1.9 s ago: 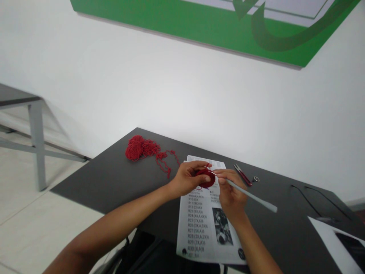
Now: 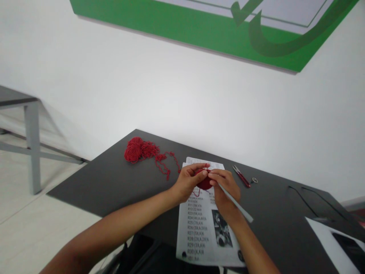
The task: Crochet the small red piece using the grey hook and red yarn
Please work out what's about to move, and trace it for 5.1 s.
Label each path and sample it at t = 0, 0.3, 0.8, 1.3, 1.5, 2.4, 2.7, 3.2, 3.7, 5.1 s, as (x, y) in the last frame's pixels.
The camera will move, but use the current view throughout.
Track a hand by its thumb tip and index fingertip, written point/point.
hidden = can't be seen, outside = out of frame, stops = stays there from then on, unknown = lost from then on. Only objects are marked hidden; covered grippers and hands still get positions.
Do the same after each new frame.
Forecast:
grey crochet hook: (229, 196) (226, 192) (233, 187) (231, 190) (221, 197) (229, 177) (232, 179) (224, 200) (229, 190) (230, 188)
small red crochet piece: (205, 180) (199, 171) (201, 174) (199, 173) (199, 170) (202, 174) (205, 176) (205, 183) (201, 180) (207, 180)
left hand: (209, 172)/(209, 166) (204, 165)/(203, 157) (203, 165)/(203, 158) (202, 164)/(202, 157) (202, 163)/(201, 157) (204, 169)/(204, 161) (206, 172)/(207, 163) (209, 172)/(210, 165) (205, 170)/(207, 161) (210, 175)/(209, 164)
right hand: (211, 179)/(207, 176) (209, 179)/(207, 179) (221, 176)/(213, 176) (215, 179)/(208, 173) (208, 181)/(203, 176) (224, 168)/(218, 172) (223, 172)/(217, 173) (211, 180)/(207, 175) (214, 180)/(210, 181) (214, 175)/(211, 175)

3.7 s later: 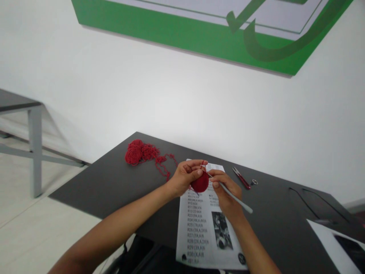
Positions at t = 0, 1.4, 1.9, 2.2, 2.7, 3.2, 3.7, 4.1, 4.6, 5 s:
grey crochet hook: (228, 191) (229, 189) (229, 187) (232, 186) (241, 184) (242, 186) (239, 192) (214, 199) (223, 194) (224, 192)
small red crochet piece: (200, 181) (206, 182) (205, 183) (205, 185) (205, 185) (205, 184) (204, 183) (203, 179) (200, 174) (198, 171)
right hand: (213, 182)/(209, 182) (213, 177)/(211, 176) (212, 177)/(212, 175) (215, 178)/(214, 175) (226, 178)/(219, 180) (226, 179)/(220, 180) (217, 181)/(213, 182) (207, 183)/(202, 179) (208, 180)/(206, 179) (210, 181)/(206, 177)

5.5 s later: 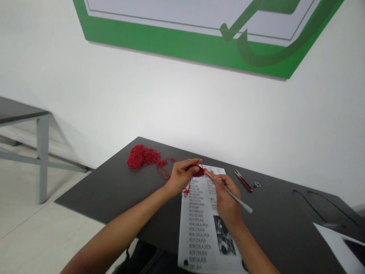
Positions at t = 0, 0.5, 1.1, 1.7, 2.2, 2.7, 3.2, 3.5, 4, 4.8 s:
grey crochet hook: (228, 191) (232, 187) (226, 196) (228, 194) (226, 185) (231, 190) (232, 187) (237, 183) (240, 193) (214, 201)
small red crochet piece: (198, 171) (204, 178) (201, 184) (198, 183) (205, 183) (207, 184) (205, 187) (205, 188) (205, 184) (202, 182)
left hand: (202, 167)/(202, 162) (206, 177)/(207, 167) (205, 176)/(207, 169) (200, 173)/(204, 167) (206, 180)/(207, 170) (208, 177)/(208, 166) (206, 178)/(207, 168) (208, 179)/(208, 170) (206, 177)/(207, 169) (205, 176)/(207, 169)
right hand: (217, 178)/(213, 180) (219, 177)/(213, 176) (210, 185)/(209, 183) (216, 186)/(211, 185) (223, 176)/(216, 182) (216, 180)/(213, 178) (218, 180)/(215, 178) (225, 179)/(218, 180) (220, 182)/(216, 183) (205, 186)/(201, 181)

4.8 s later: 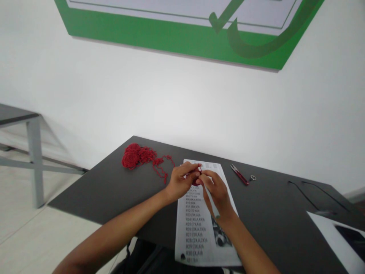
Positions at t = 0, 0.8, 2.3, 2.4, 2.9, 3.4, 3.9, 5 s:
grey crochet hook: (209, 196) (215, 192) (212, 199) (213, 202) (222, 191) (223, 191) (222, 181) (236, 185)
small red crochet piece: (197, 178) (193, 170) (200, 181) (198, 181) (194, 182) (192, 180) (196, 181) (199, 181)
left hand: (199, 172)/(201, 165) (198, 168)/(196, 158) (202, 172)/(204, 166) (201, 172)/(204, 166) (197, 171)/(200, 163) (192, 168)/(197, 164) (197, 173)/(199, 167) (203, 179)/(203, 166)
right hand: (200, 182)/(195, 178) (201, 180)/(200, 179) (204, 180)/(200, 176) (204, 182)/(198, 179) (206, 182)/(203, 181) (210, 184)/(206, 184) (215, 174)/(211, 178) (215, 177)/(212, 179)

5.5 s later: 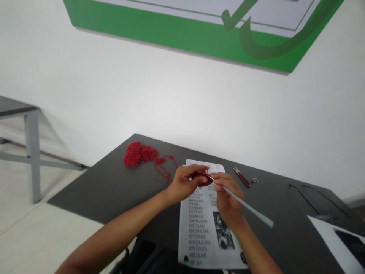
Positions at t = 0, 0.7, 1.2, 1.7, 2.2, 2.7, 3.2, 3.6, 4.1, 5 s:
grey crochet hook: (240, 200) (216, 201) (226, 195) (229, 187) (231, 178) (231, 196) (228, 192) (230, 191) (229, 189) (230, 192)
small red crochet piece: (204, 179) (204, 178) (201, 177) (198, 170) (205, 179) (208, 183) (202, 184) (200, 183) (196, 184) (208, 183)
left hand: (208, 178)/(208, 169) (208, 177)/(209, 167) (206, 173)/(205, 163) (201, 167)/(204, 161) (208, 178)/(207, 166) (209, 181)/(210, 168) (206, 177)/(208, 168) (203, 174)/(207, 165) (197, 173)/(202, 168) (210, 178)/(209, 168)
right hand: (216, 185)/(213, 184) (208, 183)/(203, 178) (210, 180)/(206, 178) (217, 176)/(212, 177) (223, 171)/(218, 173) (214, 178)/(210, 174) (210, 182)/(210, 183) (215, 183)/(210, 183) (219, 182)/(213, 183) (214, 179)/(211, 178)

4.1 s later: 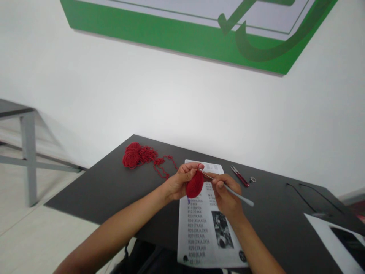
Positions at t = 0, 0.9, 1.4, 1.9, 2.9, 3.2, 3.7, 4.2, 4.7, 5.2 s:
grey crochet hook: (227, 188) (228, 191) (229, 186) (242, 184) (234, 196) (215, 201) (222, 195) (228, 187) (229, 179) (222, 202)
small red crochet piece: (195, 184) (206, 183) (205, 186) (206, 188) (202, 182) (204, 180) (198, 175) (197, 171) (205, 179) (205, 183)
left hand: (196, 173)/(201, 168) (208, 178)/(207, 168) (206, 177)/(207, 167) (208, 181)/(208, 170) (207, 181)/(209, 174) (206, 174)/(207, 167) (202, 170)/(201, 159) (200, 167)/(200, 161) (207, 178)/(207, 166) (207, 176)/(208, 167)
right hand: (218, 182)/(212, 183) (213, 179)/(210, 178) (215, 178)/(213, 175) (226, 179)/(220, 180) (211, 183)/(208, 185) (208, 182)/(205, 178) (206, 181)/(205, 179) (219, 176)/(213, 178) (221, 173)/(215, 173) (211, 183)/(206, 178)

